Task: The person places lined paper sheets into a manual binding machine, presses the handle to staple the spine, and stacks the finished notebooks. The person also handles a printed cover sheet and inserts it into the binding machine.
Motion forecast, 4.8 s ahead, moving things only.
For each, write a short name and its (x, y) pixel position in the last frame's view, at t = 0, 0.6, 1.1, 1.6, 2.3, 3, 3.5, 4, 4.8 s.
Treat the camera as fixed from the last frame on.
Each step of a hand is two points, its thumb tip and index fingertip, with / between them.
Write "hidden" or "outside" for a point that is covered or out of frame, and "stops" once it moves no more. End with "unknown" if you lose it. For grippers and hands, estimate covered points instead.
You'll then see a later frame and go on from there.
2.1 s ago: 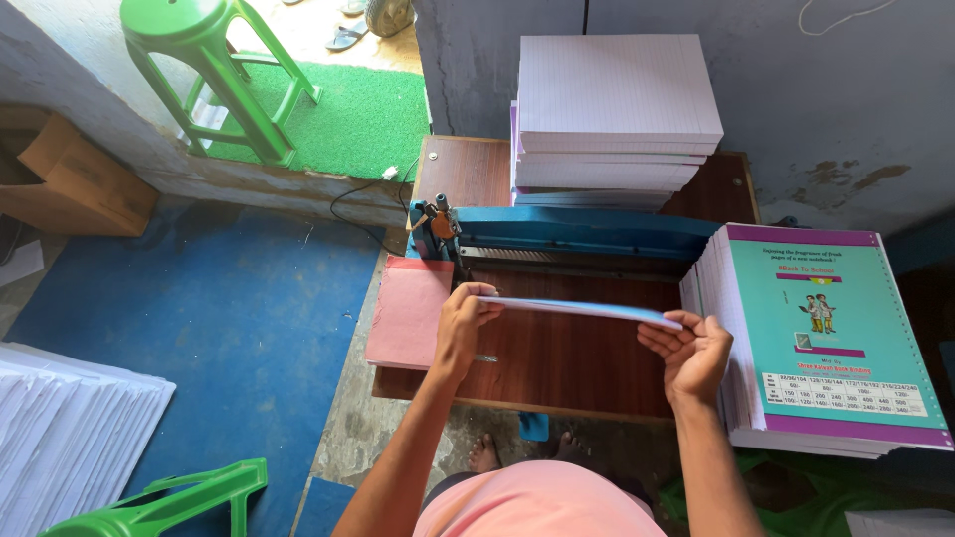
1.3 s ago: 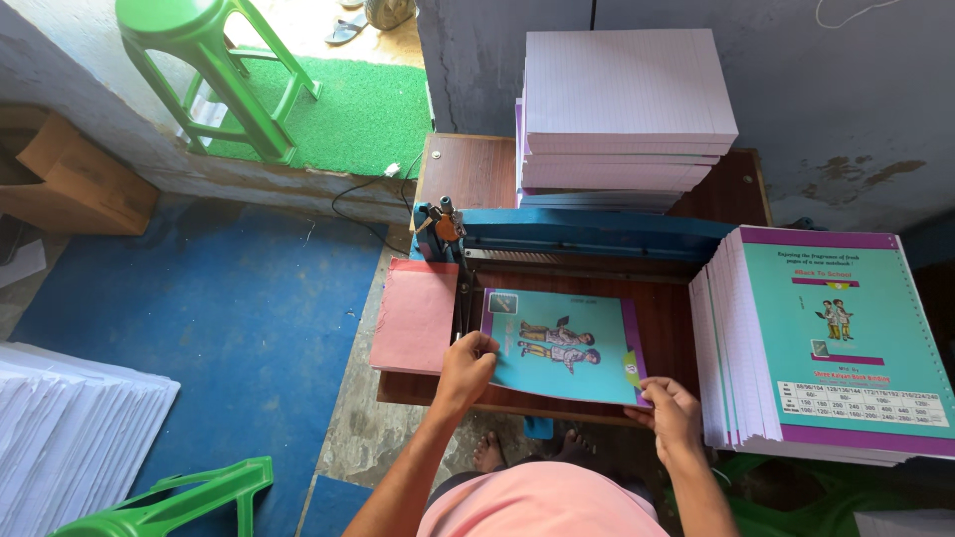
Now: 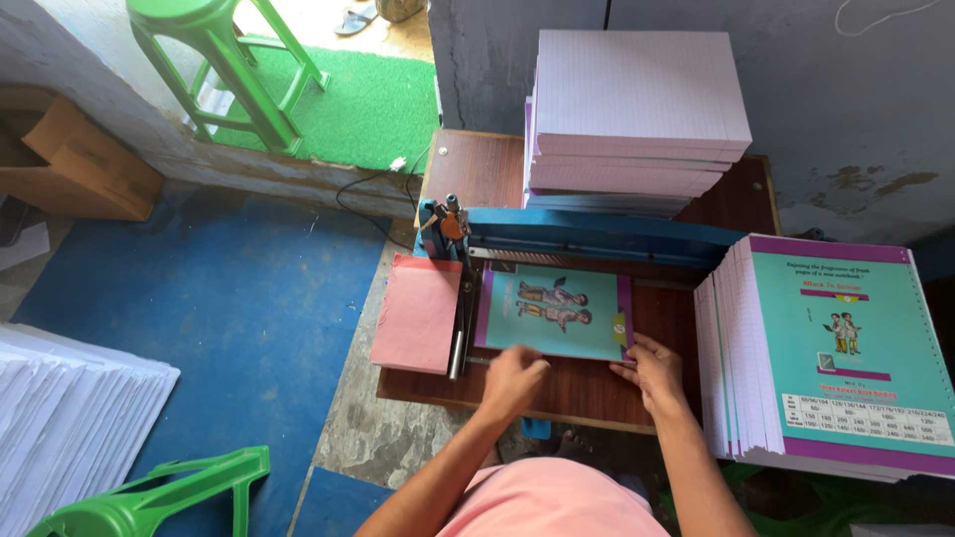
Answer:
paper bundle with teal printed cover: (554, 310) (563, 308) (579, 309) (567, 317) (558, 325) (561, 317) (560, 316) (563, 316) (563, 334)
left hand: (541, 364)/(535, 357) (545, 340)/(539, 341) (559, 331)/(552, 329) (540, 346)/(531, 344) (531, 359)/(524, 354) (536, 349)/(526, 347) (534, 350)/(526, 348) (522, 345)/(527, 347) (529, 384)/(536, 391)
right hand: (631, 349)/(626, 337) (632, 334)/(648, 319) (633, 326)/(646, 302) (645, 320)/(639, 314) (633, 327)/(629, 323) (635, 321)/(630, 318) (636, 321)/(630, 318) (637, 316)/(632, 314) (637, 370)/(634, 368)

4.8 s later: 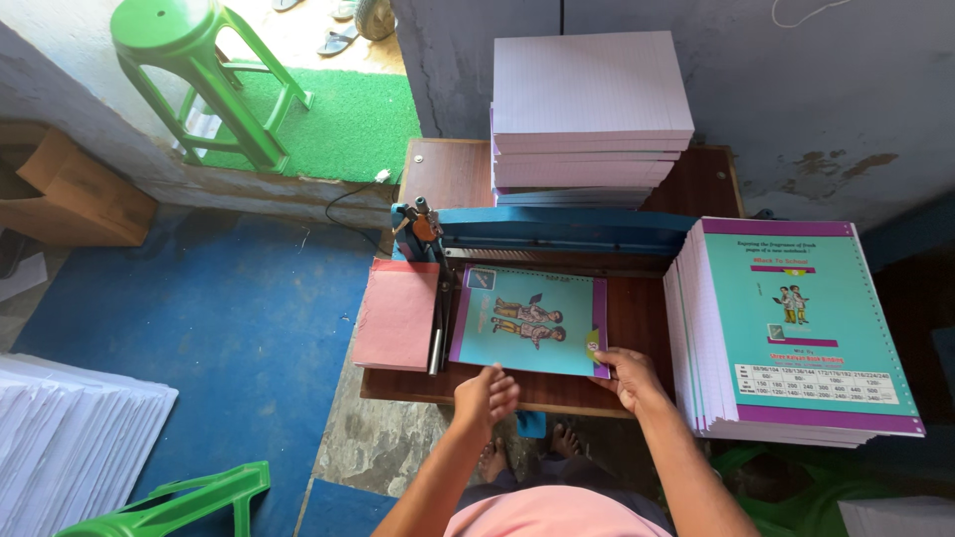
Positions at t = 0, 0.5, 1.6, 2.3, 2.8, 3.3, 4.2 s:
paper bundle with teal printed cover: (530, 321) (530, 321) (544, 255) (735, 302) (824, 327) (818, 328) (814, 323)
left hand: (497, 367)/(505, 373) (535, 371)/(553, 338) (495, 251)/(500, 248) (641, 277)/(642, 267) (740, 296)/(709, 270) (748, 302)/(715, 300) (764, 277)/(703, 278)
right hand: (597, 349)/(596, 348) (598, 350)/(595, 348) (578, 300)/(576, 286) (804, 349)/(804, 333) (891, 367)/(902, 357) (876, 371)/(915, 365) (884, 307)/(866, 320)

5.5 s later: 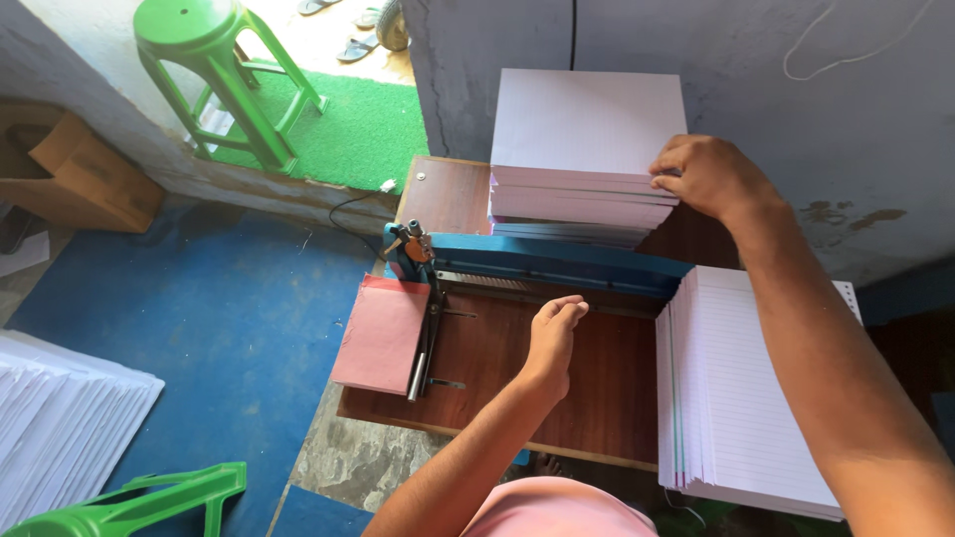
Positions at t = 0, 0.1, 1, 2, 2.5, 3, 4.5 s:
bundle of lined paper sheets: (589, 122) (589, 122) (596, 115) (595, 108) (594, 111) (581, 133) (527, 337)
left hand: (582, 308)/(585, 300) (577, 307)/(580, 300) (579, 293)/(583, 288) (579, 147)/(587, 163) (552, 138)/(564, 148) (534, 169)/(544, 180) (488, 368)/(497, 378)
right hand: (651, 184)/(652, 172) (652, 182)/(653, 170) (664, 174)/(662, 160) (664, 163)/(666, 158) (660, 174)/(664, 163) (644, 185)/(627, 206) (598, 376)/(597, 372)

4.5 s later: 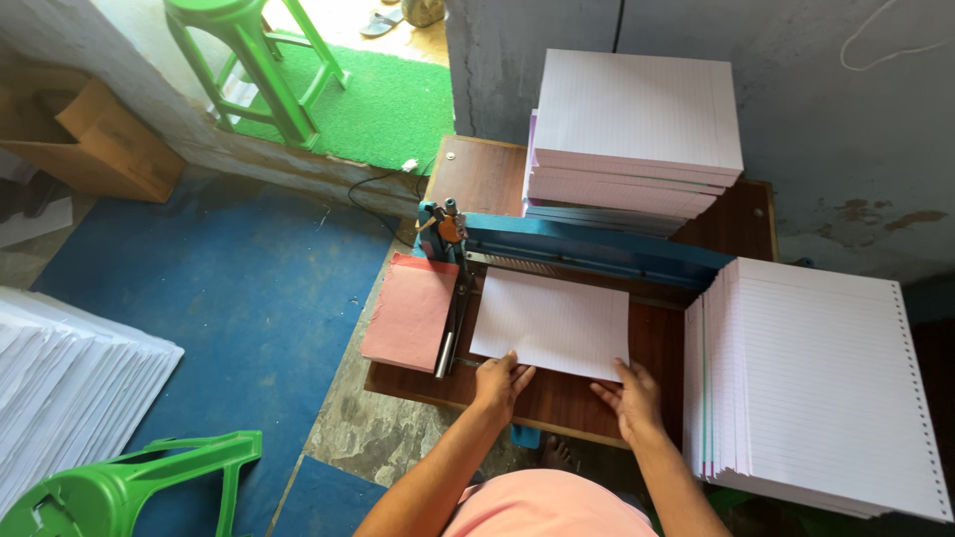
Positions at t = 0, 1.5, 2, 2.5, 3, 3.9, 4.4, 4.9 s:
bundle of lined paper sheets: (551, 322) (545, 317) (534, 326) (531, 328) (532, 326) (535, 325) (540, 326) (538, 338)
left hand: (511, 350)/(518, 360) (510, 349)/(510, 347) (498, 360)/(499, 361) (495, 361)/(499, 361) (497, 359)/(498, 360) (493, 355)/(500, 357) (513, 366)/(514, 381) (543, 383)/(554, 359)
right hand: (616, 363)/(614, 359) (588, 375)/(615, 344) (583, 382)/(610, 357) (581, 382)/(609, 357) (580, 382)/(611, 356) (607, 356)/(603, 355) (601, 368)/(598, 362) (607, 382)/(604, 383)

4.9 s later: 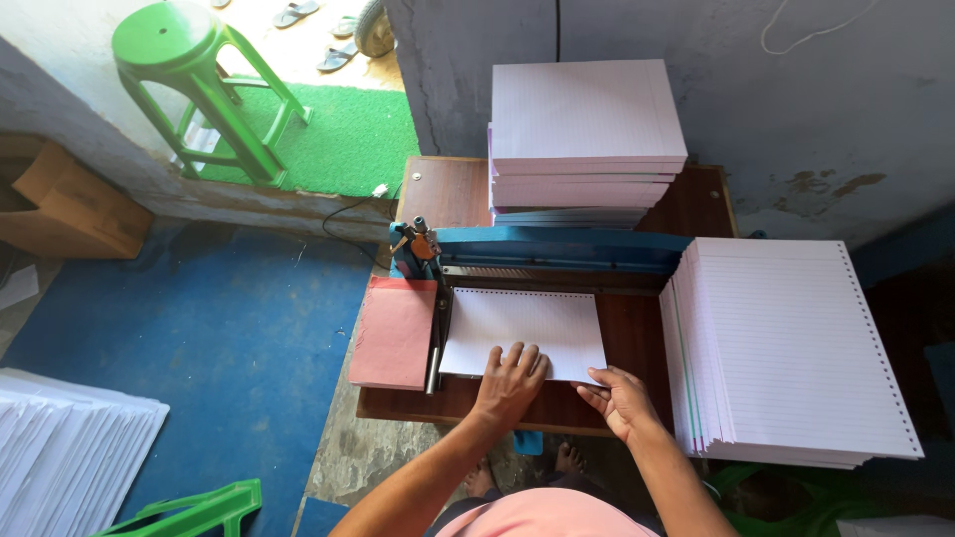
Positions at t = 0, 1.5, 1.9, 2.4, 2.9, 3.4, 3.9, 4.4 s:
bundle of lined paper sheets: (522, 334) (643, 294) (801, 334) (830, 338) (829, 339) (820, 338) (793, 330) (793, 330)
left hand: (532, 377)/(540, 353) (584, 273)/(582, 267) (696, 297)/(694, 301) (736, 300)/(721, 301) (738, 300)/(710, 284) (780, 333)/(699, 304) (778, 335)/(694, 308) (665, 246)/(621, 237)
right hand: (592, 368)/(590, 370) (705, 323)/(700, 316) (856, 359)/(858, 345) (879, 364)/(888, 354) (872, 369)/(909, 353) (895, 327)/(876, 335) (875, 319)/(887, 324) (747, 201)/(755, 179)

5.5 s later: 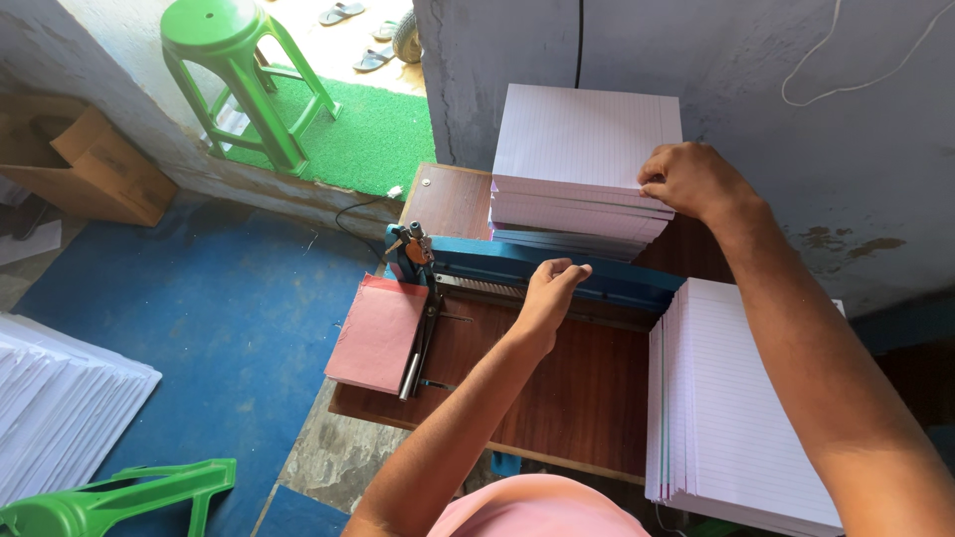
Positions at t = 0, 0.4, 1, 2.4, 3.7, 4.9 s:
bundle of lined paper sheets: (588, 137) (590, 136) (591, 134) (593, 129) (575, 160) (519, 364)
left hand: (585, 269)/(569, 264) (586, 270)/(571, 267) (586, 264)/(574, 263) (586, 177)/(603, 181) (530, 192)/(540, 208) (478, 397)/(487, 409)
right hand: (643, 193)/(641, 183) (644, 193)/(642, 182) (650, 189)/(648, 179) (651, 178)/(650, 174) (635, 205)/(616, 213) (559, 412)/(553, 418)

